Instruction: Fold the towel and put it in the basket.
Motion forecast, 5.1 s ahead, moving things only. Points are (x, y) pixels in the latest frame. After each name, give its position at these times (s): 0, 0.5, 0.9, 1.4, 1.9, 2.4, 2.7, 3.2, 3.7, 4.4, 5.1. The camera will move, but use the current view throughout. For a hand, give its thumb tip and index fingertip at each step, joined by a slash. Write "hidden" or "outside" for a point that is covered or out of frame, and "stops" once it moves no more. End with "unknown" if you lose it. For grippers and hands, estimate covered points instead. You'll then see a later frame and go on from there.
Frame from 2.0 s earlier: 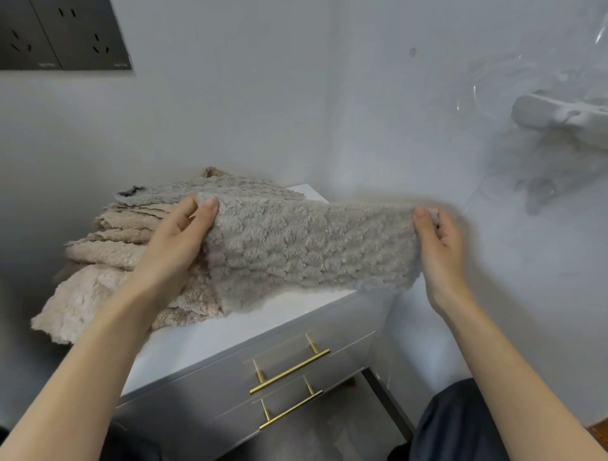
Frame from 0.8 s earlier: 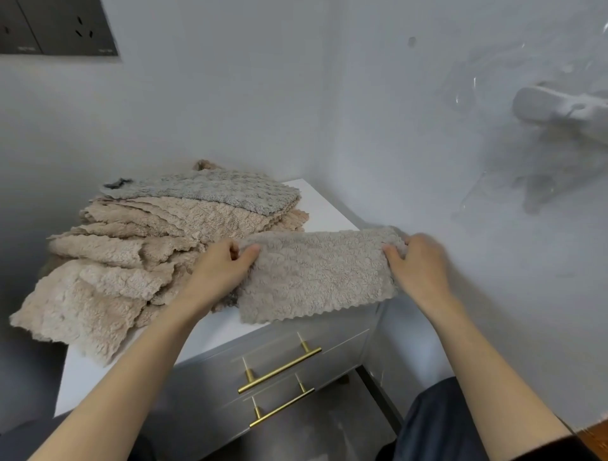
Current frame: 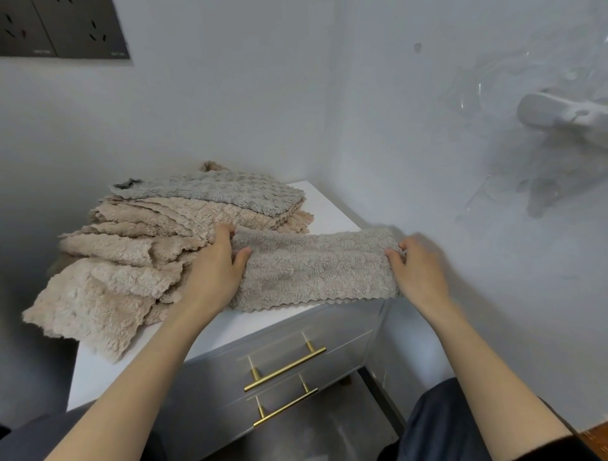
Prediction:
grey textured towel: (316, 268) (318, 270) (315, 272) (312, 270) (315, 271) (320, 266) (324, 263) (329, 255) (327, 242) stops
left hand: (248, 244)/(233, 226) (247, 246)/(226, 240) (244, 257)/(235, 232) (290, 269)/(280, 238) (278, 262)/(264, 238) (284, 256)/(282, 241) (291, 254)/(294, 248) (312, 268)/(309, 246) (321, 295)/(321, 263) (314, 281)/(313, 270) (301, 257)/(290, 278)
right hand: (390, 248)/(397, 256) (385, 254)/(397, 243) (378, 249)/(373, 237) (322, 261)/(312, 240) (372, 253)/(383, 236) (385, 226)/(365, 223) (358, 198)/(342, 197) (335, 212)/(319, 193) (335, 306)/(337, 280) (360, 265)/(361, 269) (350, 271)/(336, 257)

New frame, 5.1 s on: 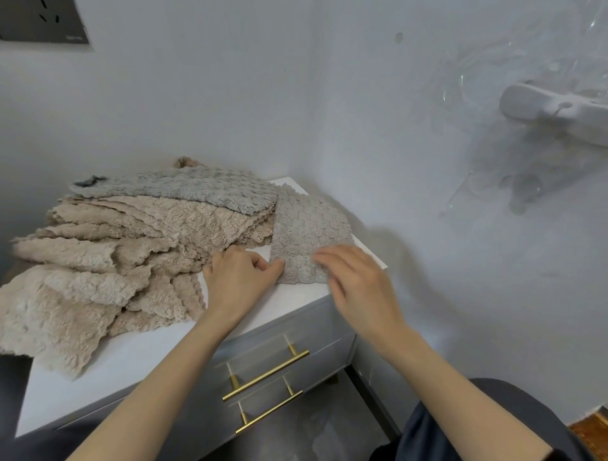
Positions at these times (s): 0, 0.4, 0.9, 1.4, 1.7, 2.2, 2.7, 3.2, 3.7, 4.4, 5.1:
grey textured towel: (309, 238) (311, 239) (312, 241) (315, 244) (314, 246) (314, 243) (313, 245) (315, 242) (316, 250) stops
left hand: (282, 257)/(270, 279) (279, 258)/(268, 281) (292, 279)/(295, 253) (282, 258)/(274, 271) (287, 253)/(275, 267) (284, 254)/(272, 268) (284, 265)/(300, 257) (279, 262)/(289, 247) (282, 250)/(270, 263) (280, 251)/(269, 258) (283, 266)/(293, 240)
right hand: (333, 271)/(318, 257) (326, 278)/(317, 256) (352, 278)/(331, 261) (355, 261)/(355, 265) (355, 256)/(366, 255) (317, 280)/(303, 250) (350, 275)/(340, 253) (352, 264)/(347, 259) (353, 255)/(370, 277) (335, 273)/(320, 245) (356, 266)/(338, 245)

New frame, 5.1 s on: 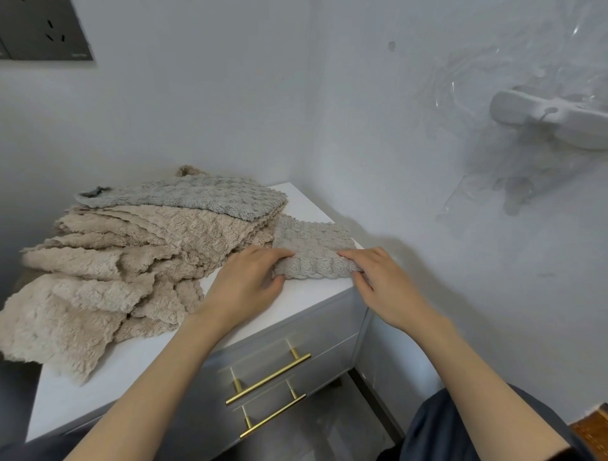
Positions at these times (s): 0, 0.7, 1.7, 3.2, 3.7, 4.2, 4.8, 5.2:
grey textured towel: (314, 252) (318, 262) (308, 260) (303, 271) (322, 271) (444, 376) outside outside
left hand: (284, 271)/(293, 245) (283, 252)/(266, 276) (282, 258)/(291, 250) (290, 271)/(265, 276) (306, 267)/(307, 266) (419, 345)/(427, 336) outside outside
right hand: (355, 269)/(337, 249) (355, 251)/(356, 243) (331, 274)/(319, 244) (319, 272)/(338, 272) (342, 271)/(353, 265) (450, 382)/(449, 361) outside outside

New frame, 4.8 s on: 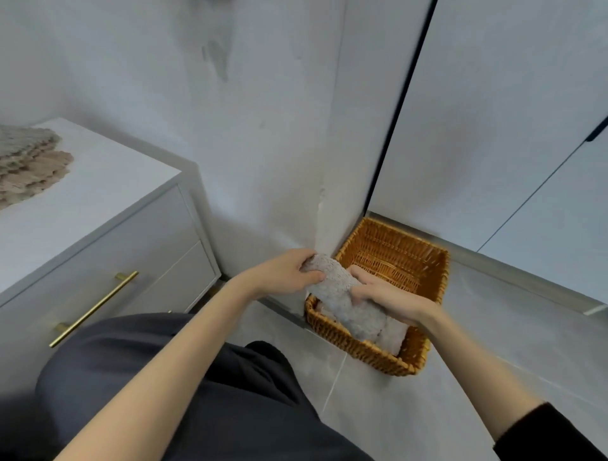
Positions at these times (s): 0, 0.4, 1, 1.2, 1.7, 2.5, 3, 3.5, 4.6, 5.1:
grey textured towel: (336, 285) (396, 303) (378, 318) (372, 318) (372, 313) (374, 316) (374, 316) (374, 316) hidden hidden
grey textured towel: (19, 144) (19, 144) (19, 144) (19, 144) (19, 144) (19, 144) (19, 144) (19, 144) (19, 144) (4, 171)
left hand: (326, 273)/(319, 270) (346, 276)/(344, 265) (338, 272)/(342, 266) (337, 273)/(341, 267) (337, 275)/(341, 270) (325, 267)/(330, 263) (322, 268)/(328, 265) (272, 231)/(282, 222) outside outside
right hand: (349, 301)/(345, 290) (394, 306)/(401, 310) (373, 324)/(375, 325) (370, 328)/(367, 326) (355, 325)/(372, 302) (325, 310)/(335, 291) (338, 301)/(340, 288) (304, 269)/(292, 264) outside outside

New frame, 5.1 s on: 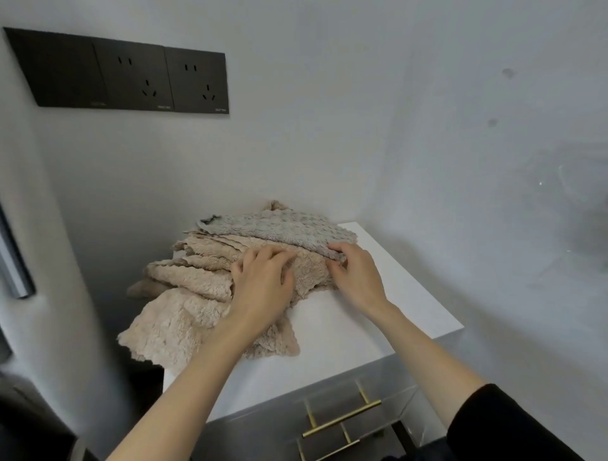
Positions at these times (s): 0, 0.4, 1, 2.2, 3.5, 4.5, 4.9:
grey textured towel: (283, 229) (289, 231) (337, 284) (324, 275) (335, 310) (335, 302) (334, 302)
left hand: (291, 263)/(295, 247) (290, 270)/(295, 249) (306, 248)/(298, 247) (269, 239)/(273, 251) (298, 266)/(282, 294) (291, 269)/(280, 287) (296, 276)/(277, 284)
right hand: (329, 259)/(328, 244) (364, 224)/(358, 222) (418, 258)/(426, 269) (421, 253)/(425, 237) (421, 269)/(424, 264) (438, 279)/(447, 279) (433, 295)/(442, 297)

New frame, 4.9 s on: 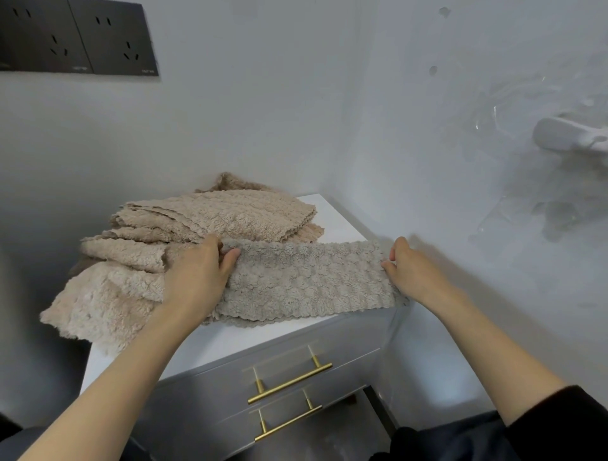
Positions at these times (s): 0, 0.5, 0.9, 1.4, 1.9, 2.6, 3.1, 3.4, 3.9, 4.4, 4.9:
grey textured towel: (309, 279) (317, 283) (330, 263) (332, 256) (331, 251) (336, 248) (339, 247) (339, 244) (340, 249) (340, 247) (342, 255)
left hand: (237, 244)/(217, 253) (254, 256)/(234, 266) (301, 280)/(280, 263) (313, 273)/(294, 242) (289, 288)/(306, 274) (310, 277)/(308, 273) (313, 262)/(291, 286) (313, 262)/(289, 285) (311, 265)/(302, 262) (310, 282)/(311, 271) (312, 266)/(306, 282)
right hand: (385, 258)/(394, 259) (391, 253)/(393, 249) (373, 204)/(365, 199) (335, 227)/(327, 226) (357, 308)/(339, 289) (370, 282)/(363, 272) (380, 265)/(380, 261) (339, 286)/(325, 253) (377, 286)/(376, 258) (385, 286)/(345, 257) (380, 269)/(374, 268)

